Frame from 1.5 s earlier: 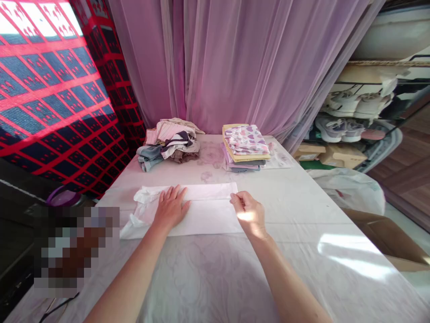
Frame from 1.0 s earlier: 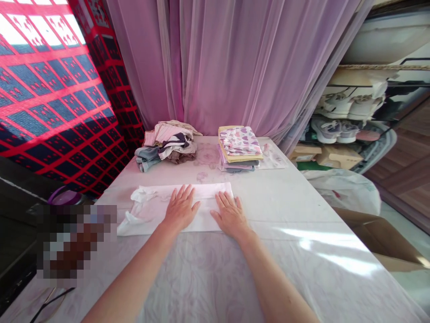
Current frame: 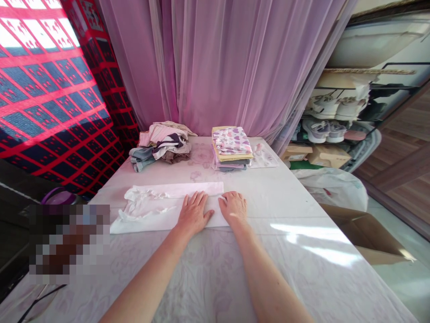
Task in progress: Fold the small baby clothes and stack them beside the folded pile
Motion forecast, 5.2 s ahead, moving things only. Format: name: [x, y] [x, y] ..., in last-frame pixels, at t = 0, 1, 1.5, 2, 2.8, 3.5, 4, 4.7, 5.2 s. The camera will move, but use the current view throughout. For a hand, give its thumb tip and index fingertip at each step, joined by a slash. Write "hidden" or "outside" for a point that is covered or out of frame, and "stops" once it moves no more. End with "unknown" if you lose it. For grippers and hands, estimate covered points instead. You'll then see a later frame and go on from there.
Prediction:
small white baby shirt: [173, 208] [173, 208] [169, 204] [144, 209] [145, 208] [151, 209] [150, 207] [185, 208] [184, 204]
left hand: [212, 210]/[208, 196] [215, 194]/[212, 192] [175, 187]/[176, 187] [130, 198]/[130, 198] [130, 199]/[131, 191] [156, 204]/[152, 193] [153, 203]/[151, 192] [160, 206]/[160, 194] [161, 210]/[163, 199]
right hand: [221, 199]/[222, 198] [228, 185]/[217, 180] [223, 189]/[214, 184] [218, 193]/[212, 191] [211, 199]/[209, 197] [179, 205]/[179, 204] [166, 207]/[167, 206] [202, 201]/[201, 201] [199, 195]/[195, 192]

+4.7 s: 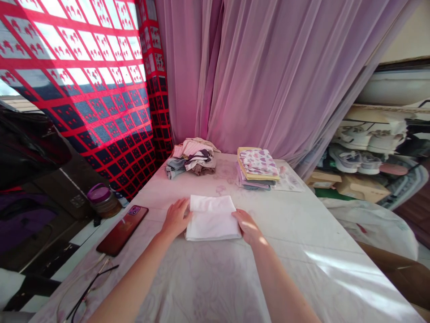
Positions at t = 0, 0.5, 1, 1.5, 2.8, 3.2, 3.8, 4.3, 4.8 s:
small white baby shirt: [212, 218] [212, 214] [218, 212] [218, 185] [210, 220] [209, 221] [210, 220] [211, 226] [212, 225]
left hand: [190, 212]/[190, 201] [190, 216]/[192, 206] [190, 214]/[194, 207] [185, 213]/[189, 207] [197, 209]/[192, 201] [195, 200]/[191, 195] [196, 195]/[196, 200] [208, 207]/[209, 197] [208, 210]/[208, 198]
right hand: [230, 213]/[228, 213] [228, 207]/[223, 204] [234, 205]/[229, 199] [217, 193]/[210, 188] [229, 212]/[235, 197] [227, 205]/[229, 205] [231, 203]/[230, 203] [218, 207]/[217, 199] [215, 211]/[218, 202]

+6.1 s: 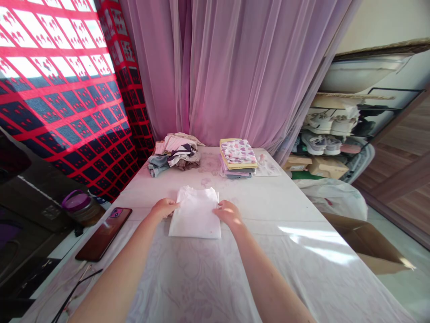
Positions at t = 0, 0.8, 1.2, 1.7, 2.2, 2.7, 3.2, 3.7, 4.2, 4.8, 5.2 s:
small white baby shirt: [196, 214] [196, 212] [204, 210] [218, 204] [270, 158] [257, 155] [256, 154] [260, 159] [267, 162] stops
left hand: [180, 205]/[176, 210] [184, 206]/[187, 197] [201, 208]/[199, 187] [187, 199]/[187, 189] [190, 200]/[190, 195] stops
right hand: [216, 210]/[217, 208] [213, 213]/[206, 204] [206, 200]/[205, 212] [222, 202]/[225, 206] [272, 160]/[271, 162] [263, 156]/[262, 156] [259, 156]/[259, 156] [262, 156]/[262, 157] [256, 165]/[252, 160] [256, 171]/[250, 166] [264, 172]/[256, 170]

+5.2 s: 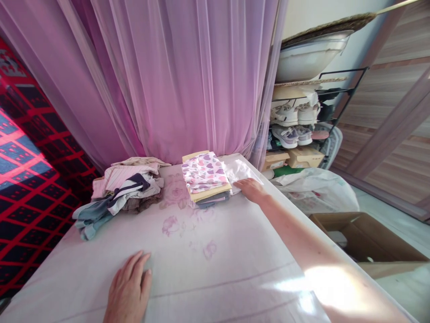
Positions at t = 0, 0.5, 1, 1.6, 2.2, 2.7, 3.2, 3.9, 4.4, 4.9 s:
small white baby shirt: [242, 174] [246, 182] [245, 181] [243, 182] [243, 182] [251, 181] stops
right hand: [243, 188]/[234, 186] [251, 196]/[241, 193] [260, 187]/[251, 186] [252, 173]/[254, 167] [250, 169]/[248, 167] [222, 178]/[222, 173] [237, 175]/[241, 170] [243, 196]/[235, 190] [239, 192]/[235, 186] [242, 191]/[242, 183]

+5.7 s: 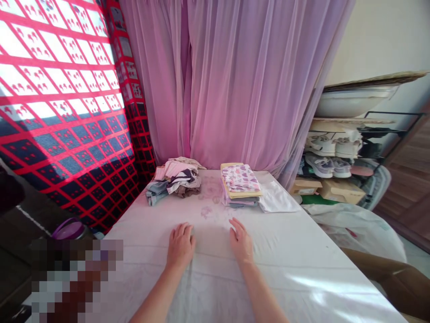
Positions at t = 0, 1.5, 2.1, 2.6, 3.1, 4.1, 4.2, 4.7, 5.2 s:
white baby shirt with navy sleeves: [182, 180] [195, 197] [202, 230] [199, 231] [201, 236] [205, 231] [204, 230] [206, 230] [201, 235]
left hand: [190, 236]/[193, 227] [192, 227]/[195, 226] [189, 227]/[186, 223] [162, 242]/[159, 247] [167, 237]/[164, 242] [168, 204]/[166, 201] [168, 204]/[166, 201] [168, 200]/[172, 196] [152, 213]/[149, 209]
right hand: [233, 229]/[229, 221] [238, 221]/[236, 221] [231, 225]/[229, 221] [244, 224]/[241, 222] [252, 222]/[255, 219] [252, 220]/[251, 218] [253, 220]/[251, 219] [258, 222]/[254, 219] [245, 223]/[249, 217]

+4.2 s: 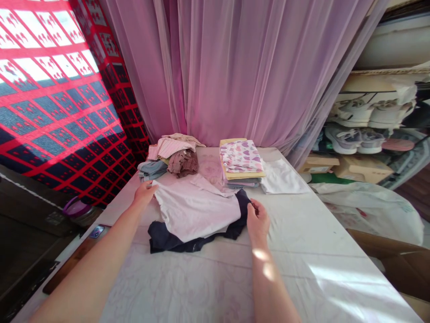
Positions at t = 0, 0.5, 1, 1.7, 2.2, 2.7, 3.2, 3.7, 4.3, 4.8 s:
white baby shirt with navy sleeves: [198, 212] [199, 213] [194, 217] [199, 217] [188, 189] [181, 220] [193, 227] stops
left hand: [159, 186]/[158, 183] [155, 184]/[159, 179] [140, 196]/[138, 192] [181, 191]/[184, 192] [141, 134]/[145, 128] [116, 220]/[124, 219] [137, 226]/[142, 222] [158, 204]/[152, 203] [169, 188]/[169, 184] [164, 190]/[168, 186]
right hand: [251, 203]/[249, 201] [255, 206]/[252, 202] [242, 206]/[246, 200] [239, 204]/[241, 199] [244, 173]/[247, 159] [233, 233]/[220, 217] [233, 230]/[225, 224] [235, 208]/[237, 208] [225, 193]/[226, 188] [231, 195]/[230, 194]

